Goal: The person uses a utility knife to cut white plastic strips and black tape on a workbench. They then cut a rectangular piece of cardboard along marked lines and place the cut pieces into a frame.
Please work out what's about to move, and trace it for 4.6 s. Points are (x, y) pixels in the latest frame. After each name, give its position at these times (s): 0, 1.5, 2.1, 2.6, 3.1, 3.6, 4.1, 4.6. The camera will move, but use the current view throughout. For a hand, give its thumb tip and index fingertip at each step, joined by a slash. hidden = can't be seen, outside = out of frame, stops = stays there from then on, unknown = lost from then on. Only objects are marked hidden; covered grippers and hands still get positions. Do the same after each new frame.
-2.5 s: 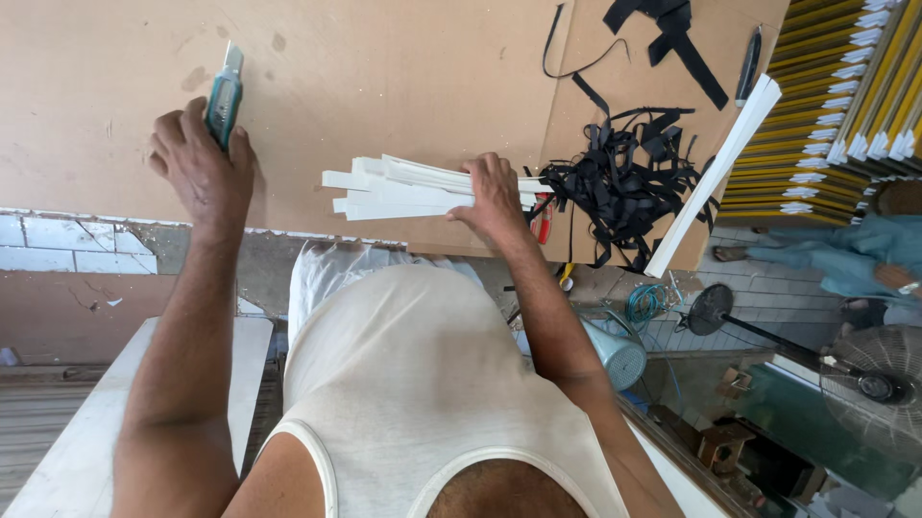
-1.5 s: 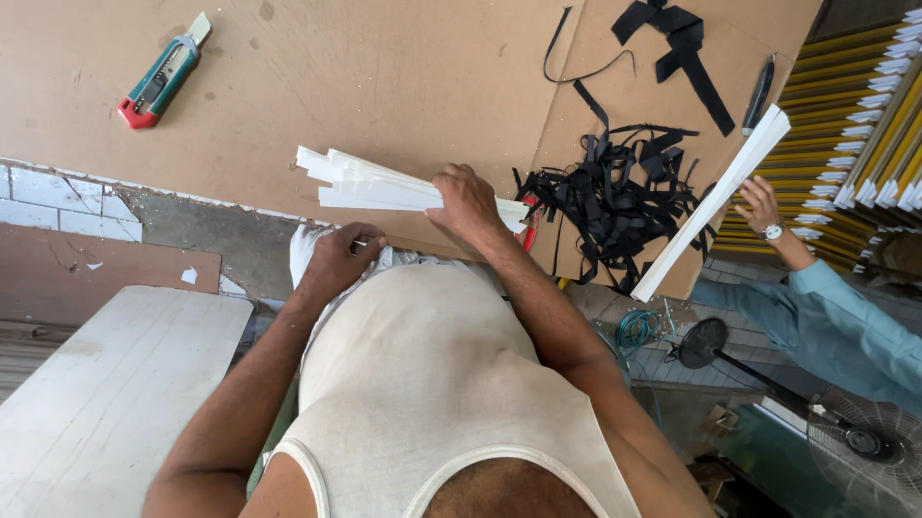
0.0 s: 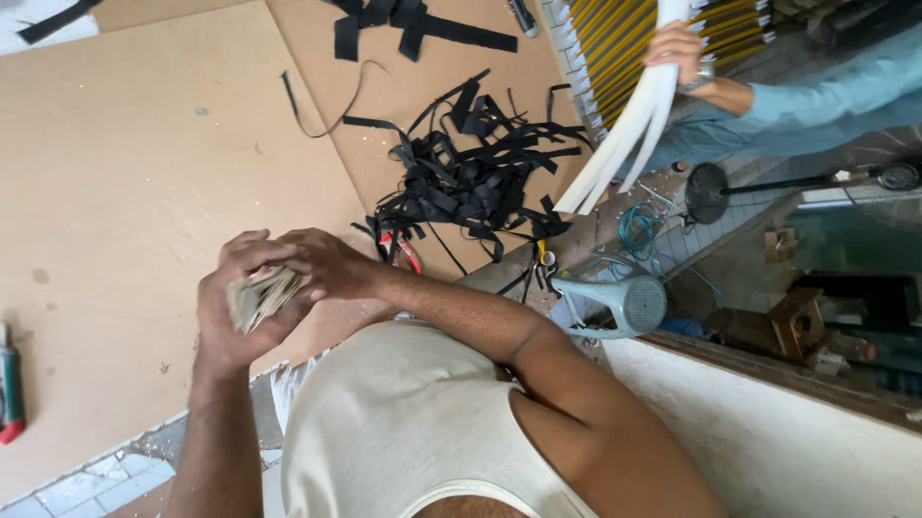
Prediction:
bundle of white plastic strips: (265, 295) (205, 232) (267, 158) (241, 203) (190, 199) (198, 224) (219, 203) (223, 207)
left hand: (319, 289)/(293, 255) (153, 240)/(174, 201) (151, 232)/(176, 219) (239, 195)/(241, 181) (167, 170)/(185, 175) (195, 267)/(144, 237) (181, 273)/(162, 239) (179, 271)/(170, 236)
right hand: (279, 302)/(255, 265) (251, 256)/(250, 234) (293, 206)/(303, 182) (298, 268)/(296, 253) (294, 256)/(293, 247) (263, 221)/(260, 194) (297, 210)/(293, 141) (303, 191)/(281, 169)

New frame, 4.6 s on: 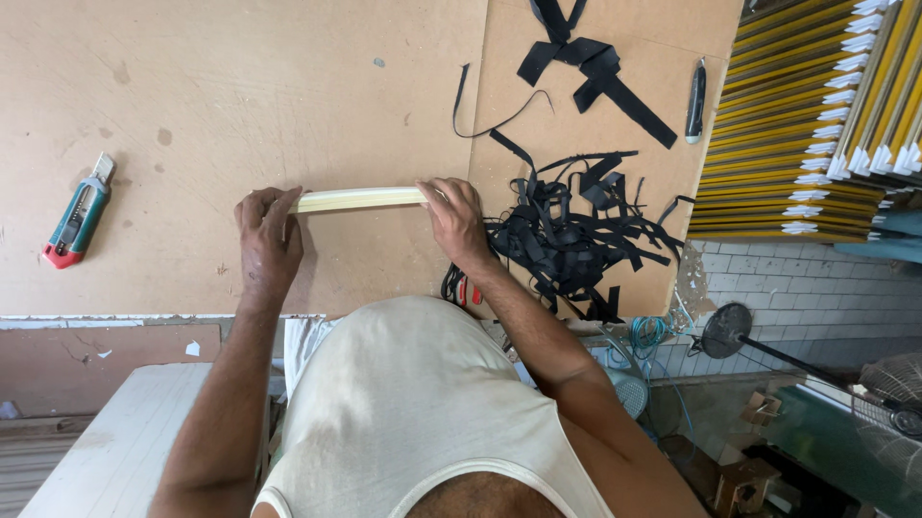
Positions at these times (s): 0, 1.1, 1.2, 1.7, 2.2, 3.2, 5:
teal and red utility knife: (78, 214) (78, 214) (78, 214) (78, 214) (91, 201) (443, 235) (398, 341)
bundle of white plastic strips: (363, 199) (343, 185) (342, 185) (393, 52) outside (434, 9) (434, 9)
left hand: (287, 223)/(298, 192) (277, 208)/(217, 164) (276, 207)/(220, 163) (259, 140)/(185, 84) (105, 210)/(67, 190) outside outside
right hand: (426, 203)/(421, 178) (430, 196)/(442, 156) (430, 196)/(432, 161) (486, 102)/(490, 78) (540, 30)/(535, 33) (401, 246)/(409, 255) (355, 375)/(378, 342)

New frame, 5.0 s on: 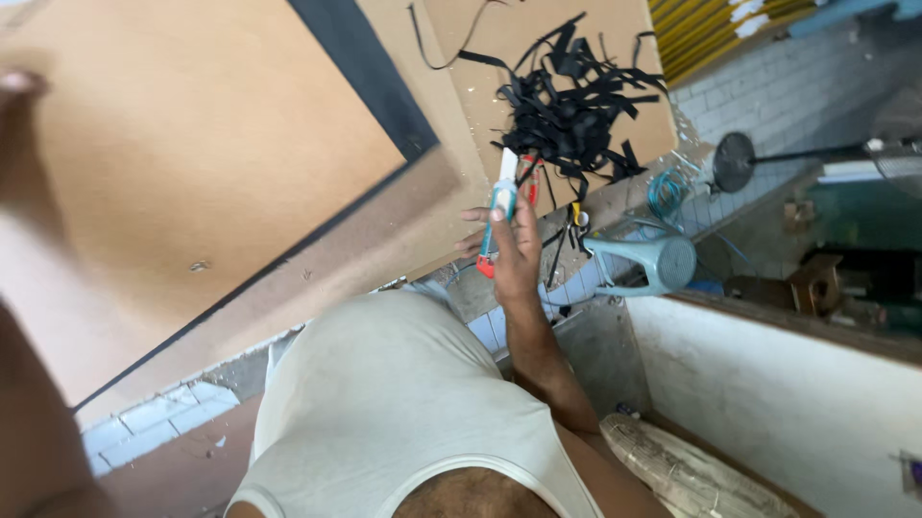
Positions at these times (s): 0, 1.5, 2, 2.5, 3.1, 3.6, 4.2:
teal and red utility knife: (500, 213) (346, 124) (365, 157) (428, 241) (570, 171) (585, 120) (405, 145)
brown board faced with black fabric: (180, 158) (218, 248) (218, 248) (218, 248) (248, 291) (237, 274) (227, 257)
wide black fabric offcut: (367, 79) (374, 152) (374, 152) (374, 152) (486, 152) stops
left hand: (110, 139)/(54, 127) (338, 196)/(306, 119) (342, 203)/(308, 123) (335, 207)/(278, 129) (234, 274)/(184, 272) unknown
right hand: (499, 212)/(498, 189) (339, 128)/(328, 86) (365, 164)/(354, 129) (412, 244)/(424, 213) (549, 163)/(581, 147) (563, 119)/(569, 100) (401, 148)/(390, 125)

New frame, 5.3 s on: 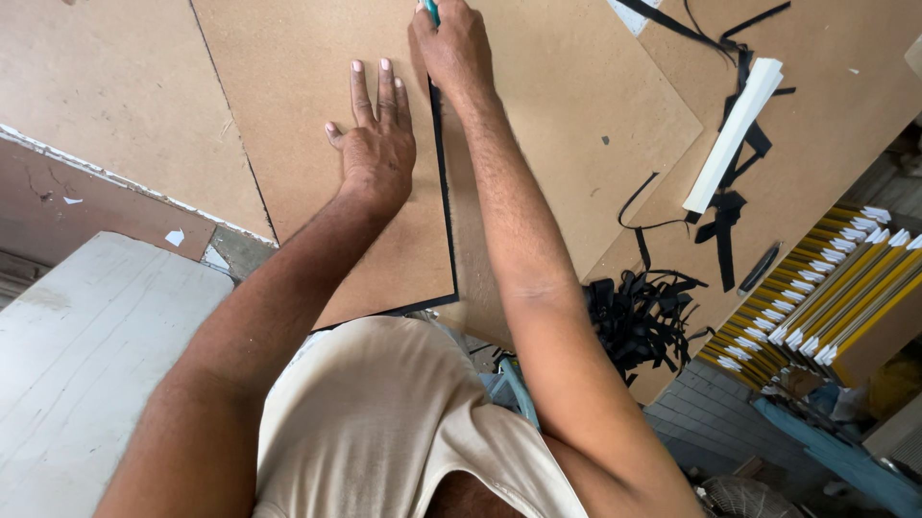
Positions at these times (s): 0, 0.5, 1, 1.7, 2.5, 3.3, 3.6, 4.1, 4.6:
teal and red utility knife: (431, 11) (464, 277) (489, 380) (490, 334) (524, 345) (494, 199) (495, 198) (494, 209) (441, 347)
brown board faced with black fabric: (317, 129) (317, 129) (317, 129) (249, 129) (278, 155) (285, 170) stops
long thin black fabric offcut: (439, 158) (439, 158) (439, 158) (420, 178) (542, 330) stops
bent black fabric strip: hidden hidden hidden hidden (519, 294) (500, 293) stops
right hand: outside (456, 276)/(461, 243) (478, 380)/(490, 354) (485, 335)/(491, 334) (518, 341)/(536, 328) (489, 193)/(513, 164) (491, 194)/(515, 165) (488, 207)/(508, 175) (437, 342)/(453, 320)

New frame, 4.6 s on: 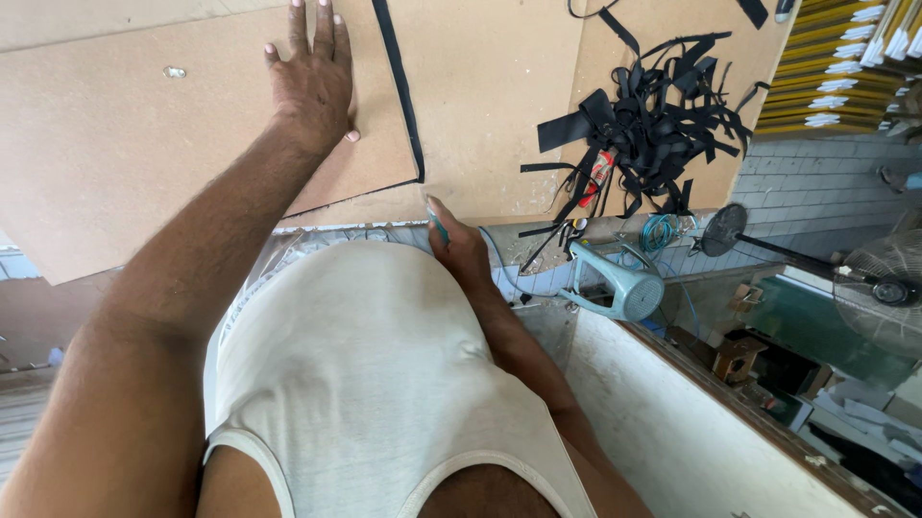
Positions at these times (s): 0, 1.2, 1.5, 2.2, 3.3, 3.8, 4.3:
teal and red utility knife: (438, 226) (612, 161) (597, 154) outside outside (406, 119) (498, 219)
brown board faced with black fabric: (194, 132) (180, 126) (240, 122) (259, 107) stops
left hand: (357, 140)/(336, 17) (117, 151)/(129, 165) (269, 137)/(192, 134) (270, 73)/outside (256, 67)/outside unknown
right hand: (432, 223)/(434, 194) (609, 154)/(620, 126) (589, 148)/(595, 121) outside outside (398, 124)/(376, 85) (491, 218)/(482, 193)

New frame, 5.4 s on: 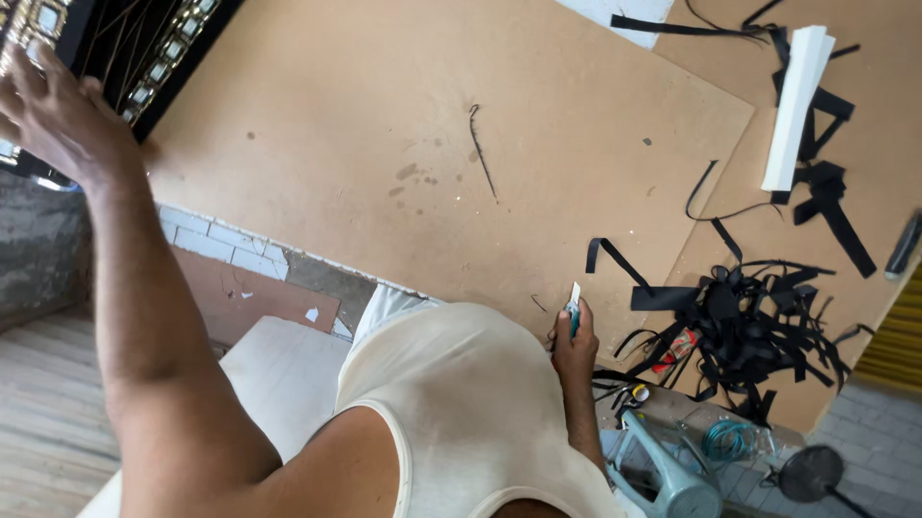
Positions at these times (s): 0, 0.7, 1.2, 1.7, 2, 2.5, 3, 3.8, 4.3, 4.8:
teal and red utility knife: (572, 315) (549, 381) (595, 392) (611, 371) (580, 269) (572, 220) (570, 220) (529, 350) (654, 343) (711, 332)
brown board faced with black fabric: (101, 58) (197, 33) hidden hidden hidden hidden hidden hidden hidden hidden
brown board faced with black fabric: hidden hidden (492, 6) (399, 189) (410, 193) (410, 193) (410, 193) (410, 193) (394, 253) (392, 262)
right hand: (562, 313)/(572, 297) (545, 371)/(553, 372) (593, 379)/(605, 376) (606, 359)/(620, 347) (572, 269)/(602, 246) (566, 211)/(591, 189) (566, 209)/(587, 186) (522, 341)/(540, 322) (644, 337)/(672, 324) (699, 329)/(722, 306)

